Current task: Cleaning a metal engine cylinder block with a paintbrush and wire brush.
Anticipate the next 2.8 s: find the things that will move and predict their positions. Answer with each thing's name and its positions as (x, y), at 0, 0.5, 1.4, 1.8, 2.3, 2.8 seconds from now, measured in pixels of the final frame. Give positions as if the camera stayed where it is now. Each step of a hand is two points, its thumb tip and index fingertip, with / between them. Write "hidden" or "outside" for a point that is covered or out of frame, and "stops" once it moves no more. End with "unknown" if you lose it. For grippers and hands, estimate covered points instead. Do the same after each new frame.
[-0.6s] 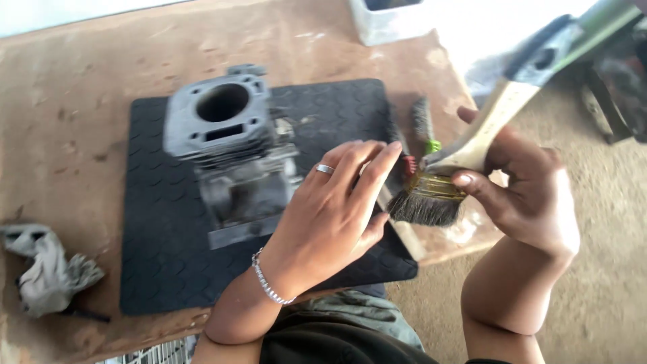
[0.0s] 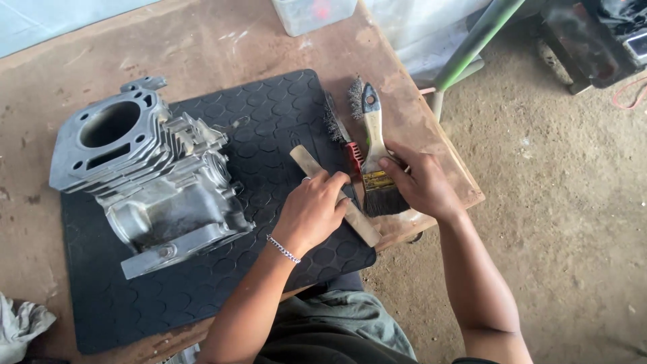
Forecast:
wooden-handled paintbrush: (376, 154) (357, 158) (338, 150) (338, 150) (338, 150) hidden
long wooden wire brush: (335, 196) (321, 193) (286, 181) (194, 193) (148, 183) (210, 170)
left hand: (341, 203)/(346, 181) (336, 197)/(324, 185) (304, 183)/(287, 181) (204, 188)/(205, 177) (174, 218)/(143, 190) (84, 228)/(23, 202)
right hand: (380, 164)/(384, 146) (362, 162)/(362, 145) (316, 176)/(305, 164) (250, 203)/(226, 158) (218, 225)/(191, 186) (240, 182)/(231, 173)

